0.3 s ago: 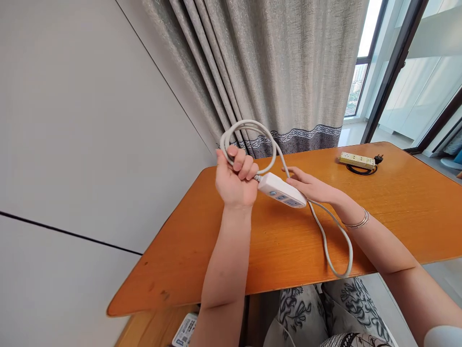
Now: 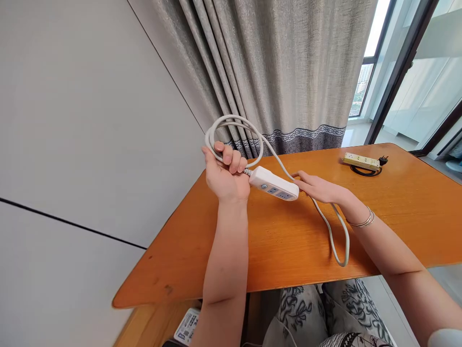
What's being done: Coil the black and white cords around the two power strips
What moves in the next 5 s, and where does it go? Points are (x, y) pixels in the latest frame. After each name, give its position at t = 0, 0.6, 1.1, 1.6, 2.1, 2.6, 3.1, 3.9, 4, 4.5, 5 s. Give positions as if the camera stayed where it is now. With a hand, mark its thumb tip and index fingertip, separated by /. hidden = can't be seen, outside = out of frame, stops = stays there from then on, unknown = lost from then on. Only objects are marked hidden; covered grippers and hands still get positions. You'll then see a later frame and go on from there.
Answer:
white power strip with white cord: (274, 184) (278, 180) (288, 181) (252, 159) (277, 211) (295, 221) (303, 215) (315, 214) (312, 212) (311, 217) (310, 202)
left hand: (200, 136)/(219, 151) (244, 141)/(255, 161) (295, 172)/(295, 179) (265, 154)/(259, 168) (291, 167)/(285, 186) (266, 149)/(268, 169) (261, 148)/(267, 168) (279, 149)/(293, 161) (280, 150)/(291, 156) (284, 155)/(291, 152) (300, 186)/(299, 207)
right hand: (292, 181)/(290, 182) (300, 191)/(294, 189) (294, 214)/(298, 210) (315, 198)/(305, 197) (322, 147)/(316, 139) (310, 158)/(299, 152) (307, 156)/(300, 158) (322, 144)/(313, 152) (322, 145)/(314, 152) (323, 143)/(317, 152) (352, 134)/(335, 140)

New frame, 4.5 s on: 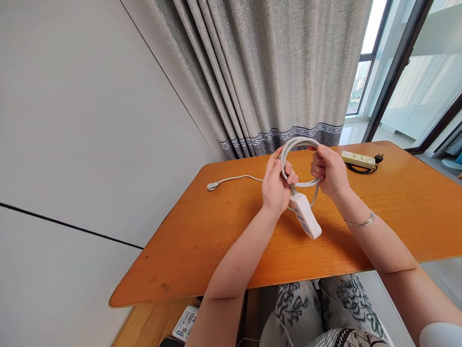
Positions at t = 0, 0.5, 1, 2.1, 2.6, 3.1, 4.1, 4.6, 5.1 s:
white power strip with white cord: (305, 215) (305, 200) (302, 216) (294, 210) (301, 211) (299, 216) (295, 201) (303, 190) (299, 202)
left hand: (278, 154)/(285, 151) (296, 185)/(295, 205) (272, 154)/(272, 156) (264, 140)/(272, 150) (286, 161)/(286, 160) (291, 171)/(284, 179) (276, 143)/(282, 165) (288, 151)/(291, 157) (285, 151)/(263, 130)
right hand: (316, 141)/(311, 151) (343, 132)/(329, 138) (315, 152)/(310, 157) (292, 154)/(291, 162) (293, 154)/(291, 162) (291, 172)/(283, 156) (316, 137)/(312, 137) (338, 130)/(330, 127) (311, 140)/(308, 143)

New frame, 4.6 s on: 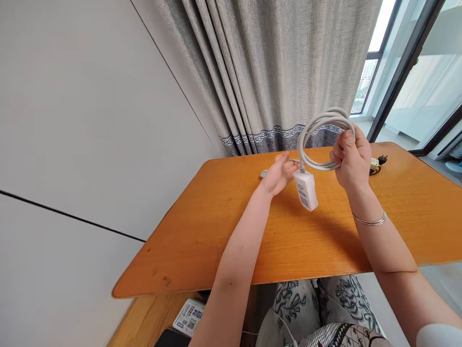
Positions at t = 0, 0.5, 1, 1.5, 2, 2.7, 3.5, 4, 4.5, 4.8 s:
white power strip with white cord: (306, 190) (302, 202) (303, 208) (293, 207) (299, 201) (309, 197) (324, 152) (315, 153) (308, 154) (306, 162)
left hand: (291, 150)/(294, 156) (289, 149)/(267, 128) (291, 156)/(295, 140) (293, 155)/(296, 140) (287, 152)/(288, 135) (306, 175)/(302, 174) (313, 163)/(287, 152) (311, 167)/(287, 145) (312, 164)/(284, 149) (268, 146)/(288, 156)
right hand: (345, 130)/(336, 127) (316, 139)/(313, 143) (301, 154)/(298, 155) (300, 161)/(300, 151) (304, 155)/(301, 160) (334, 135)/(326, 138) (312, 156)/(317, 157) (309, 156)/(311, 162) (312, 145)/(303, 156) (305, 153)/(303, 167)

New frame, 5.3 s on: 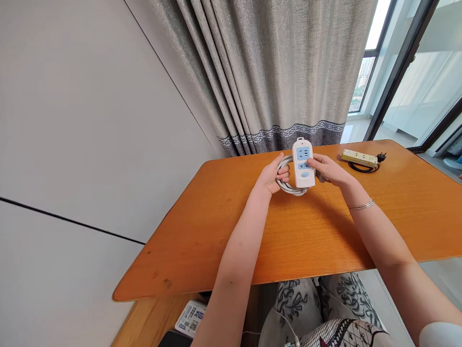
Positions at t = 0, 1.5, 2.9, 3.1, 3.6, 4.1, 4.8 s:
white power strip with white cord: (303, 164) (391, 184) (394, 183) (395, 183) (398, 186) stops
left hand: (282, 153)/(286, 164) (303, 198)/(305, 197) (303, 200)/(306, 199) (303, 200)/(306, 199) (304, 201)/(306, 185) (304, 200)/(312, 181) (305, 200)/(315, 186)
right hand: (302, 160)/(298, 163) (389, 176)/(391, 186) (390, 177)/(400, 170) (396, 173)/(401, 168) (308, 193)/(311, 176) (289, 193)/(283, 189) (284, 206)/(280, 195)

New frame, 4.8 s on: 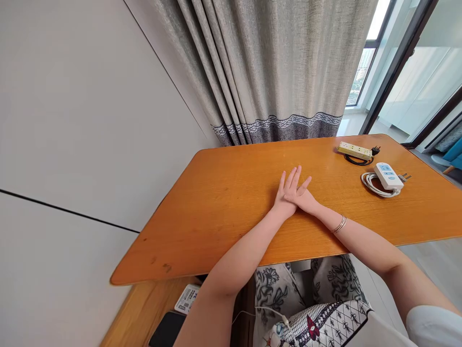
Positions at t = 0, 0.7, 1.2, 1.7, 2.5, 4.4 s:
white power strip with white cord: (388, 177) (388, 177) (388, 177) (388, 177) (386, 174) (399, 171)
left hand: (301, 190)/(311, 177) (301, 190)/(314, 174) (301, 191)/(312, 177) (303, 193)/(312, 179) (302, 196)/(305, 181) (186, 172)/(167, 163)
right hand: (281, 195)/(276, 185) (292, 181)/(285, 188) (293, 182)/(282, 187) (289, 185)/(282, 192) (374, 181)/(393, 176) (386, 178)/(392, 175)

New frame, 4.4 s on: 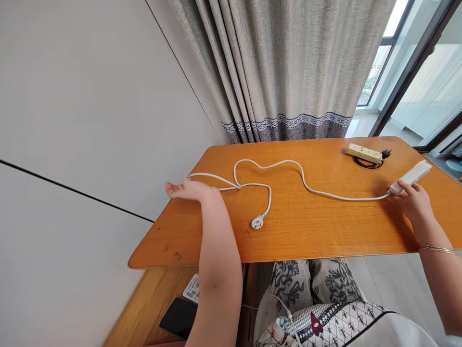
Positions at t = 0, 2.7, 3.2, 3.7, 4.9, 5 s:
white power strip with white cord: (411, 177) hidden (430, 179) hidden (425, 179) (425, 179)
left hand: (198, 167)/(181, 158) (224, 169)/(225, 165) (272, 180)/(269, 181) unknown

